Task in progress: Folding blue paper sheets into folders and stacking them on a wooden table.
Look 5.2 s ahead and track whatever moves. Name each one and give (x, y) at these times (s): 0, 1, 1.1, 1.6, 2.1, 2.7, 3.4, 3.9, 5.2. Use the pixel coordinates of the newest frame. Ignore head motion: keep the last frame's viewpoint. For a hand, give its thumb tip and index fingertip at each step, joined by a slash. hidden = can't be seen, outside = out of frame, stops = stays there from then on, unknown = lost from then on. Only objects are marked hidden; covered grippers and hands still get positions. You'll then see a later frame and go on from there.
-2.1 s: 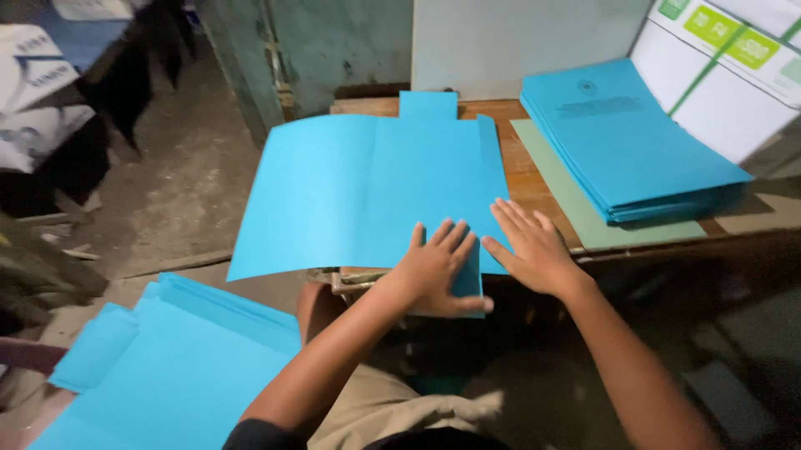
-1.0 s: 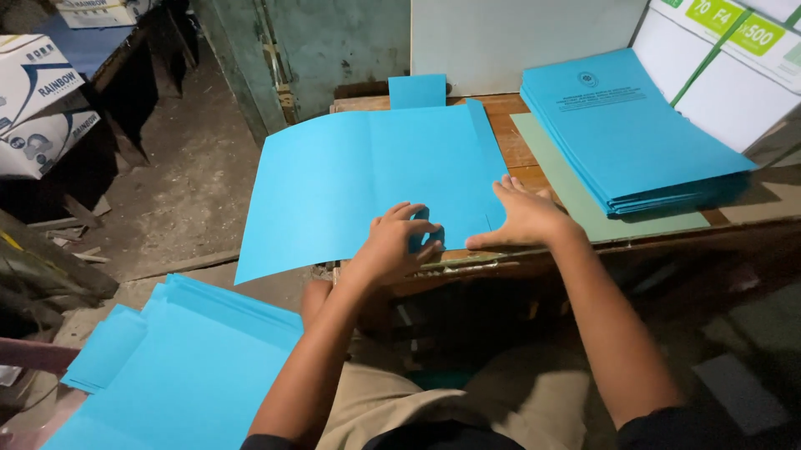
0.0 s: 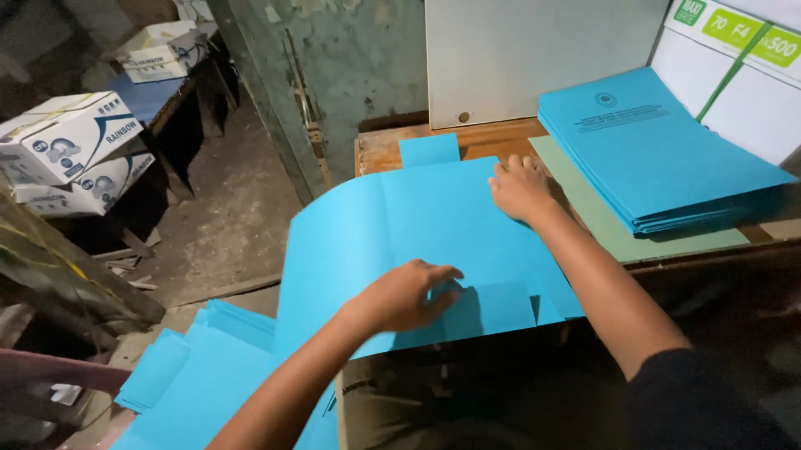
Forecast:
blue paper folder: (413, 250) (426, 277) (426, 277) (417, 281) (416, 280) (413, 279) (419, 281) (417, 238) (408, 210)
left hand: (451, 296)/(453, 281) (446, 208)/(437, 194) (448, 208)/(436, 195) (444, 205)/(433, 191) (447, 204)/(429, 177) (452, 211)/(442, 168) (468, 211)/(448, 185) (465, 180)/(449, 157) (424, 251)/(408, 228)
right hand: (490, 180)/(500, 173) (496, 192)/(512, 190) (491, 186)/(510, 184) (445, 196)/(457, 175) (441, 196)/(463, 164) (448, 200)/(457, 173) (458, 192)/(487, 167) (484, 230)/(501, 206) (486, 243)/(502, 204)

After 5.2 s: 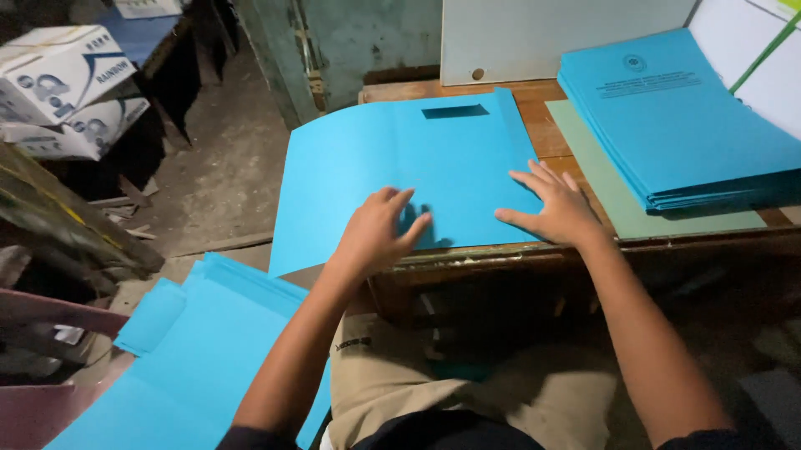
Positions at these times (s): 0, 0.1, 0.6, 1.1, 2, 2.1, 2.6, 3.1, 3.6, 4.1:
blue paper folder: (413, 175) (409, 174) (413, 172) (494, 146) (514, 183) (516, 187) (512, 189) (506, 185) (486, 176) (481, 178)
left hand: (427, 220)/(412, 194) (403, 242)/(385, 212) (396, 242)/(367, 201) (522, 281)/(539, 253) (500, 252)/(499, 250) (470, 228)/(465, 223) (427, 162)/(398, 142) (431, 189)/(410, 162) (422, 179)/(404, 160) (428, 187)/(402, 161)
right hand: (493, 216)/(513, 175) (493, 216)/(512, 178) (496, 217)/(514, 177) (570, 165)/(558, 153) (472, 208)/(473, 192) (466, 212)/(474, 190) (453, 229)/(475, 189) (453, 224)/(467, 188) (425, 191)/(434, 163) (462, 262)/(456, 230)

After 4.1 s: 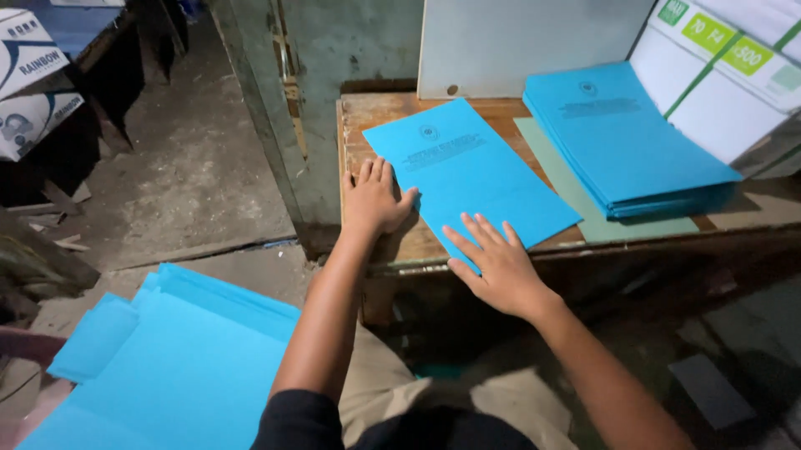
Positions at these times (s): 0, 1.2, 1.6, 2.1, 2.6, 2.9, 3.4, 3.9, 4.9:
blue paper folder: (468, 183) (471, 191) (490, 204) (644, 164) (645, 167) (627, 135) stops
blue paper folder: (169, 375) (169, 375) (169, 375) (169, 375) (169, 375) (169, 375) (169, 375) (169, 375) outside
left hand: (415, 191)/(387, 166) (425, 201)/(393, 167) (431, 216)/(405, 179) (570, 256)/(558, 210) (580, 274)/(572, 222) (586, 271)/(572, 223) (558, 229)/(552, 198) (249, 278)/(227, 256) (264, 378)/(225, 366)
right hand: (452, 263)/(444, 232) (512, 268)/(504, 274) (521, 258)/(527, 257) (697, 196)/(727, 223) (668, 223)/(717, 235) (664, 198)/(684, 200) (581, 205)/(604, 181) (284, 280)/(278, 264) (268, 379)/(276, 337)

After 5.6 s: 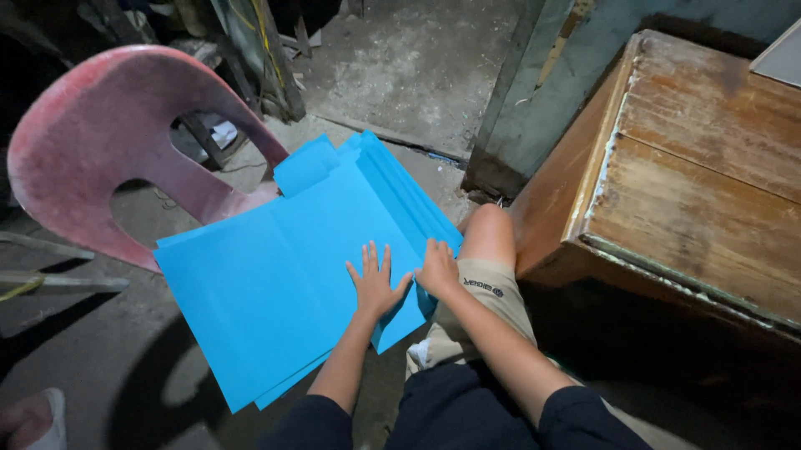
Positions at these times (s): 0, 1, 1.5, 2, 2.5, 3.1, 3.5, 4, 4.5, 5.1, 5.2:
blue paper folder: (307, 273) (547, 319) outside (787, 250) (718, 224) (703, 216) (712, 218) (745, 225) (764, 227) (752, 192) (738, 190)
left hand: (412, 273)/(388, 247) (501, 198)/(489, 146) (751, 273)/(758, 222) (774, 282)/(773, 230) (785, 306)/outside (781, 305)/outside (787, 301)/outside (789, 299)/(799, 267) (795, 296)/(800, 262) (795, 256)/outside (791, 256)/(797, 224)
right hand: (416, 270)/(429, 249) (607, 204)/(594, 195) outside (795, 280)/outside (791, 204)/outside (798, 159)/outside (791, 170)/outside outside outside outside outside

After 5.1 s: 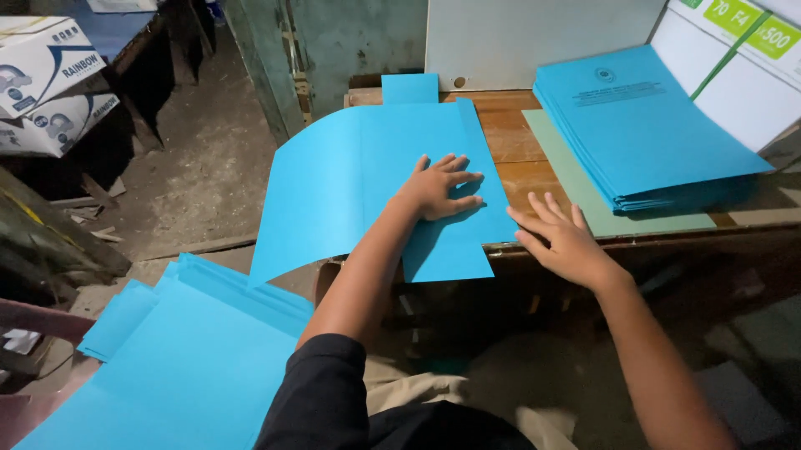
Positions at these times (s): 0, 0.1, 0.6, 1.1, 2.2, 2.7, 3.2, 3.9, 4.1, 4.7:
blue paper folder: (382, 183) (379, 184) (379, 183) (378, 183) (396, 222) (397, 229) (390, 229) stops
left hand: (482, 199)/(482, 176) (481, 200)/(480, 177) (425, 293)/(435, 234) (416, 237)/(419, 195) (464, 252)/(455, 231) (436, 147)/(404, 108) (428, 146)/(427, 142) (434, 150)/(433, 128) (438, 142)/(407, 124) (438, 147)/(429, 122)
right hand: (517, 231)/(506, 214) (517, 232)/(506, 213) (510, 233)/(502, 211) (431, 245)/(483, 187) (506, 154)/(521, 181) (461, 141)/(473, 118) (444, 143)/(441, 126) (437, 144)/(443, 130) (440, 141)/(465, 125) (440, 149)/(451, 124)

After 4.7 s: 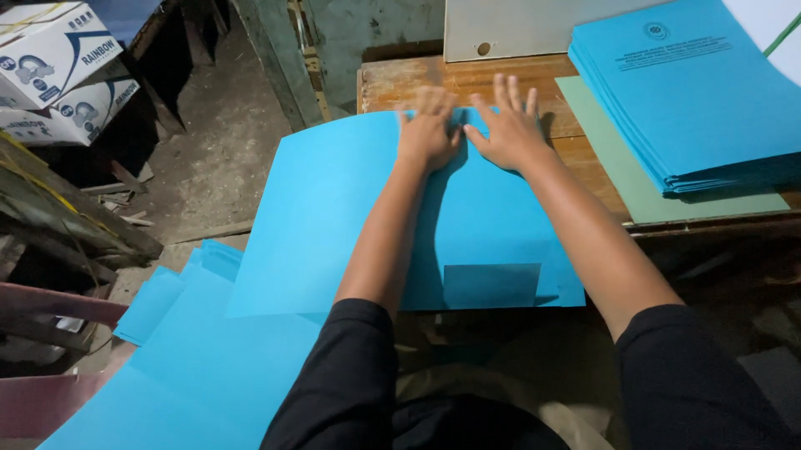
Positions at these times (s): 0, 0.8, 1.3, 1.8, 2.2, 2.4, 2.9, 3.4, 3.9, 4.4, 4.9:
blue paper folder: (408, 215) (412, 212) (409, 217) (416, 180) (411, 169) (474, 146) (501, 159) (517, 168) (519, 169) (466, 150) (464, 152)
left hand: (462, 125)/(452, 97) (467, 127)/(436, 103) (459, 207)/(459, 174) (370, 286)/(328, 239) (421, 263)/(372, 205) (469, 274)/(476, 245) (525, 265)/(540, 259) (481, 217)/(472, 181) (433, 156)/(403, 126) (423, 149)/(407, 130) (421, 149)/(400, 127)
right hand: (465, 127)/(477, 98) (482, 168)/(521, 135) (496, 212)/(531, 173) (495, 176)/(518, 133) (496, 165)/(518, 135) (541, 126)/(524, 127) (533, 145)/(545, 119) (482, 180)/(497, 148) (482, 185)/(498, 152) (415, 189)/(428, 157) (466, 247)/(458, 209)

